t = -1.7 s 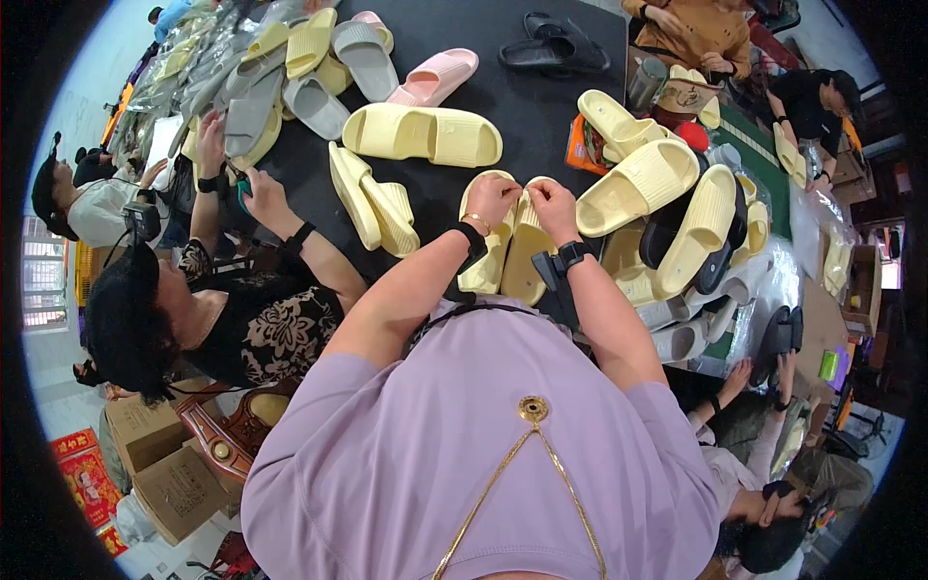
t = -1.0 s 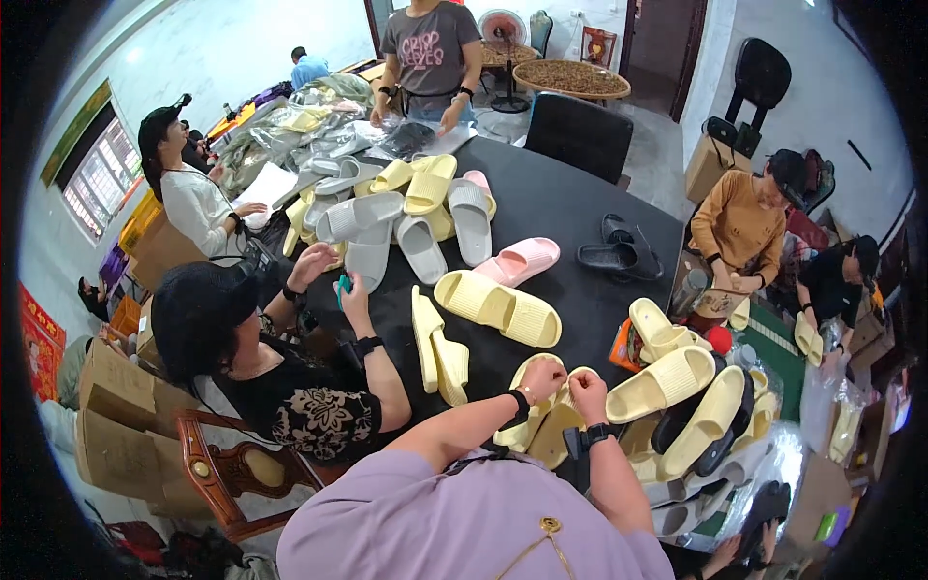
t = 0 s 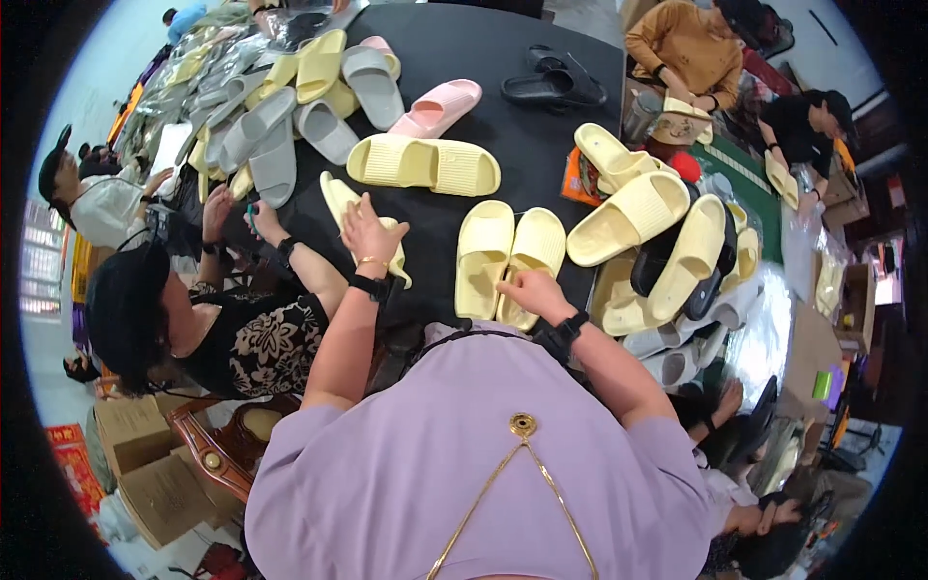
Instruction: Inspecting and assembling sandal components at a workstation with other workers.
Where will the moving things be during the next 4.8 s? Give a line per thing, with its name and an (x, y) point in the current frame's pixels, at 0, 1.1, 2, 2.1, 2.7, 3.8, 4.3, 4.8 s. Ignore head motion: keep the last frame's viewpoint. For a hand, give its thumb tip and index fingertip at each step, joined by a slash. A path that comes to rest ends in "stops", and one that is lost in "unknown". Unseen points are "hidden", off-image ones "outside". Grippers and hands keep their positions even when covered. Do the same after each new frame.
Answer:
yellow slide sandal: (483, 258) (676, 187) (676, 180) stops
yellow slide sandal: (532, 264) (705, 250) (682, 264) stops
yellow slide sandal: (386, 249) (411, 251) (503, 283) (498, 281) (445, 259) (468, 237) (470, 245) (475, 240)
yellow slide sandal: (344, 207) (375, 174) (555, 208) (555, 208) (575, 218) (535, 234) stops
left hand: (400, 228)/(366, 194) (408, 245)/(367, 206) (461, 307)/(476, 260) (457, 301)/(475, 255) (386, 245)/(407, 225) (463, 202)/(452, 180) (464, 206)/(456, 190) (522, 287)/(529, 278)
right hand: (500, 287)/(519, 292) (682, 208)/(683, 220) (586, 208)/(569, 213) (587, 207)/(571, 211) (623, 211)/(614, 213) (571, 302)/(570, 304) (583, 299)/(586, 307) (533, 323)/(537, 334)

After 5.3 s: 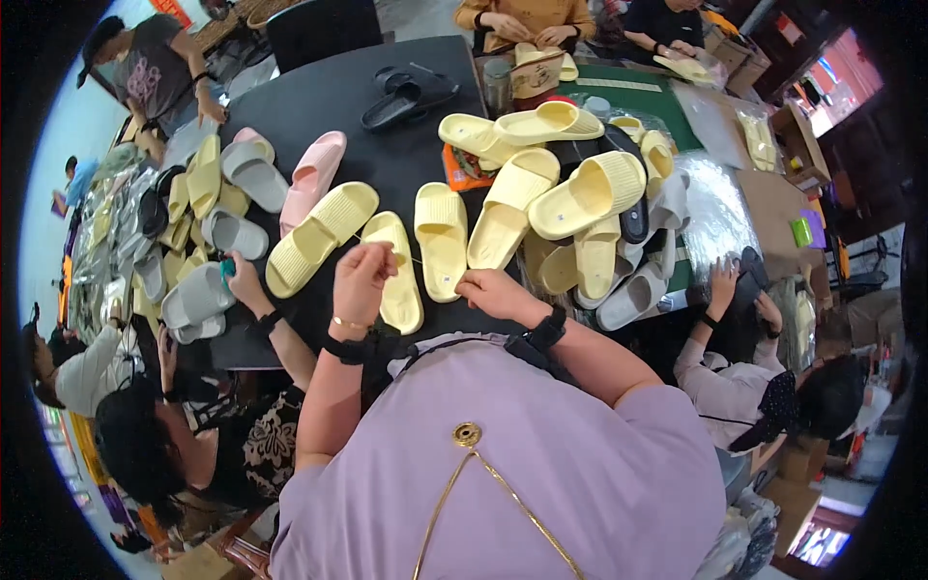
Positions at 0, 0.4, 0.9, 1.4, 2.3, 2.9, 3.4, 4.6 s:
yellow slide sandal: (394, 273) (394, 273) (394, 273) (388, 268) (390, 268) (374, 287) stops
yellow slide sandal: (441, 239) (441, 239) (441, 239) (441, 239) (444, 236) (445, 237) (440, 266) (440, 267)
thin white string fastener: (420, 264) (421, 298) (426, 283) (424, 276) (417, 251) (422, 211) (413, 227) hidden
left hand: (378, 248)/(392, 250) (385, 268)/(393, 282) (399, 283)/(400, 296) (397, 263)/(396, 275) (379, 226)/(370, 232) (421, 208)/(419, 204) (413, 223)/(410, 224) (401, 231)/(400, 228)
right hand: (462, 284)/(462, 291) (446, 293)/(456, 294) (453, 292)/(464, 294) (451, 281)/(462, 285) (435, 246)/(443, 254) (440, 243)/(442, 242) (439, 279)/(440, 277) (435, 281)/(429, 273)

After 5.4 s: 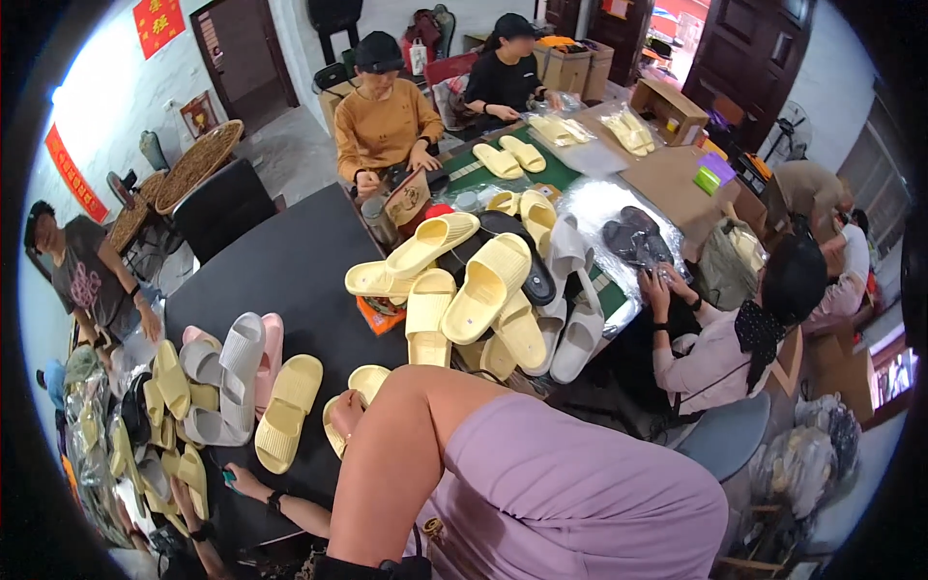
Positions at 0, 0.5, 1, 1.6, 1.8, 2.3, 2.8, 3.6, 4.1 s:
yellow slide sandal: (370, 384) (370, 384) (370, 384) (370, 384) (370, 384) (387, 421) (386, 425) (381, 429) (378, 427)
left hand: (226, 471)/(219, 464) (220, 474)/(215, 465) (327, 423)/(327, 422) (374, 386)/(375, 385) (376, 386)/(376, 385) (365, 384)/(365, 385) (357, 388)/(359, 382) (361, 393)/(362, 392) (362, 393)/(363, 391)
right hand: outside outside/(235, 570) outside (434, 386)/(432, 388) (413, 375)/(408, 372) (371, 381)/(370, 381) (371, 377)/(366, 376) (367, 381)/(367, 381) (368, 383)/(369, 385)

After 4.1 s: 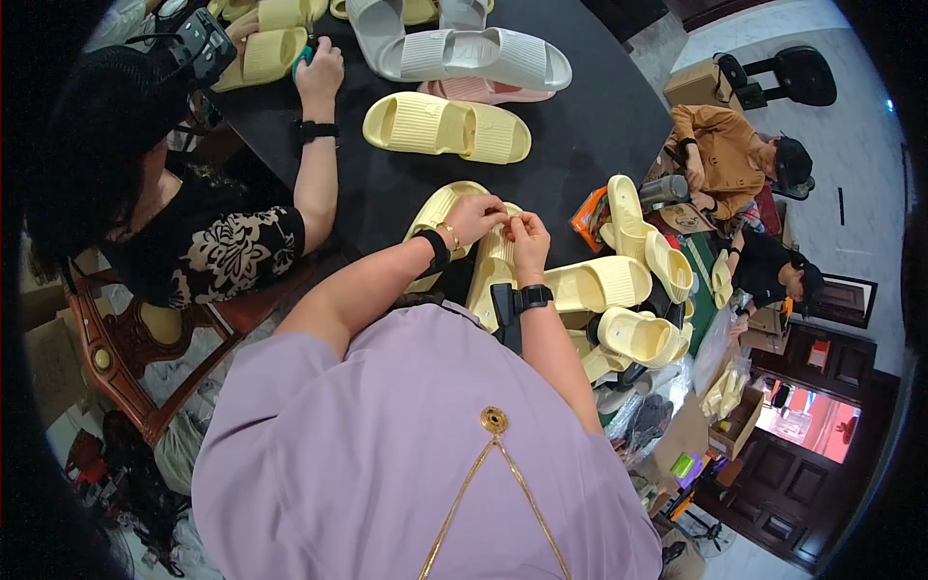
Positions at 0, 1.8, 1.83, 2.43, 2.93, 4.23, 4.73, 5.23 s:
yellow slide sandal: (438, 228) (438, 228) (438, 228) (438, 228) (433, 236) (674, 353) (652, 376) (652, 376)
yellow slide sandal: (494, 267) (497, 270) (497, 270) (497, 269) (504, 255) (685, 317) (693, 328) (693, 328)
yellow slide sandal: (407, 123) (407, 123) (407, 123) (407, 123) (414, 127) (456, 166) (464, 197) (457, 156)
yellow slide sandal: (490, 135) (490, 135) (490, 135) (490, 135) (492, 139) (542, 214) (549, 259) (591, 252)
left hand: (503, 217)/(503, 214) (496, 223)/(495, 222) (496, 223)/(495, 222) (502, 208)/(504, 202) (428, 145)/(390, 111) (446, 178)/(428, 133) (451, 197)/(437, 151) (423, 159)/(396, 140)
right hand: (513, 217)/(510, 218) (501, 228)/(502, 229) (500, 229)/(501, 230) (517, 214)/(520, 214) (462, 258)/(483, 259) (696, 341)/(701, 347) (546, 263)/(544, 273) (564, 279)/(557, 282)

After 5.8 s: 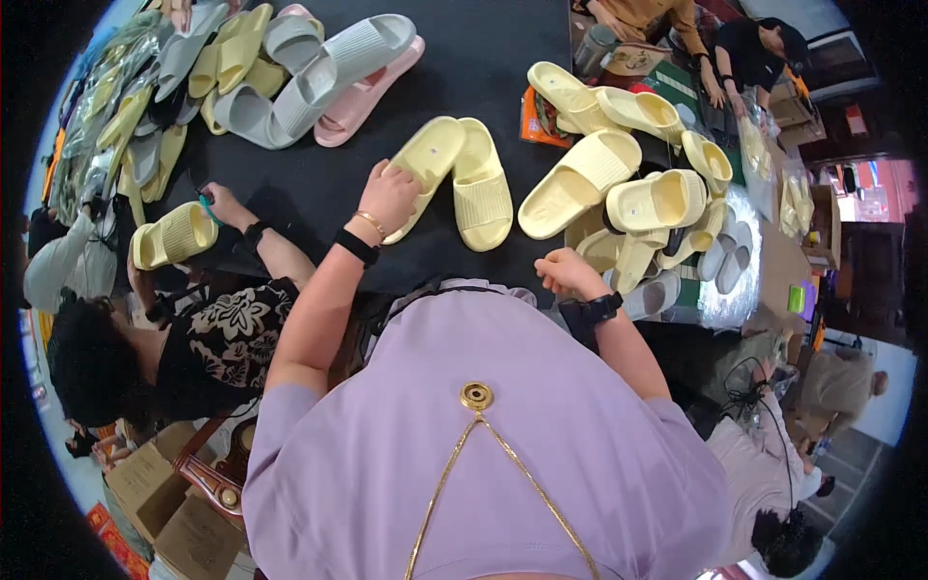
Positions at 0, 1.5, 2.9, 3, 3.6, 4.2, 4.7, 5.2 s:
yellow slide sandal: (420, 174) (406, 181) (425, 197) stops
thin white string fastener: hidden hidden (503, 241) (501, 240) (472, 211) (459, 264) (463, 258) (465, 211)
left hand: (408, 208)/(415, 193) (435, 194)/(424, 192) (500, 233)/(495, 240) (500, 232)/(497, 240) (431, 179)/(444, 189) (427, 269)/(413, 280) (428, 266)/(417, 270) (450, 203)/(439, 221)
right hand: (538, 264)/(543, 277) (568, 228)/(572, 225) (508, 251)/(509, 250) (505, 250)/(506, 249) (503, 239)/(504, 238) (494, 260)/(498, 257) (493, 254)/(498, 254) (496, 227)/(483, 216)

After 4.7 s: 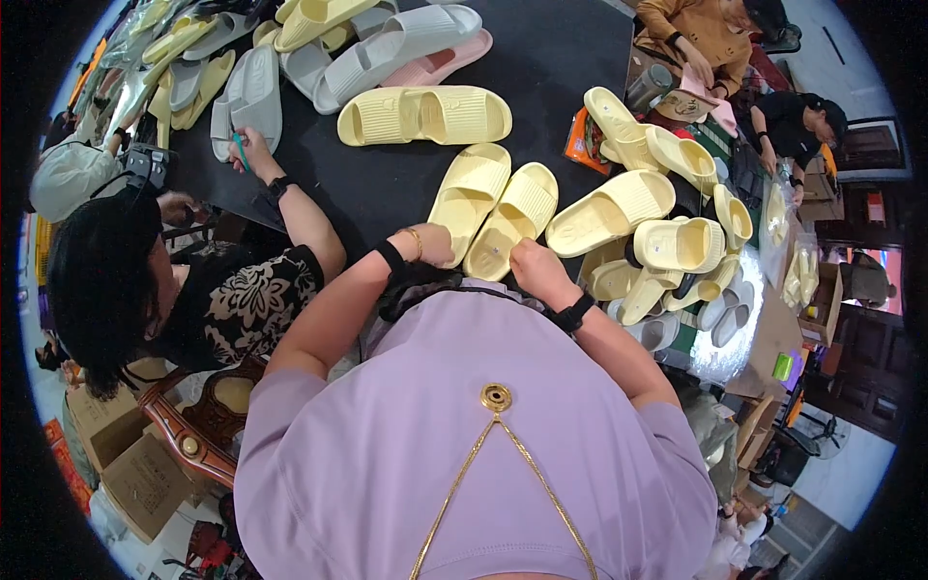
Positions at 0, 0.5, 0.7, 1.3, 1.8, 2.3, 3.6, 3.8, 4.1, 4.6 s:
thin white string fastener: (483, 260) (496, 216) (511, 210) (509, 174) (514, 175) (510, 169) (509, 171) (508, 171) (508, 173) (516, 168)
left hand: (447, 260)/(434, 261) (482, 203)/(467, 218) (480, 202)/(460, 214) (466, 160)/(457, 163) (469, 145)/(465, 146) (503, 164)/(501, 161) (503, 168)/(501, 164) (503, 171)/(501, 166) (503, 173)/(501, 169) (493, 167)/(493, 156)
right hand: (514, 263)/(518, 264) (525, 239)/(515, 226) (543, 227)/(538, 215) (564, 185)/(565, 188) (560, 181)/(562, 186) (514, 174)/(516, 174) (514, 175)/(514, 177) (513, 176)/(514, 177) (513, 177)/(514, 178) (521, 176)/(521, 179)

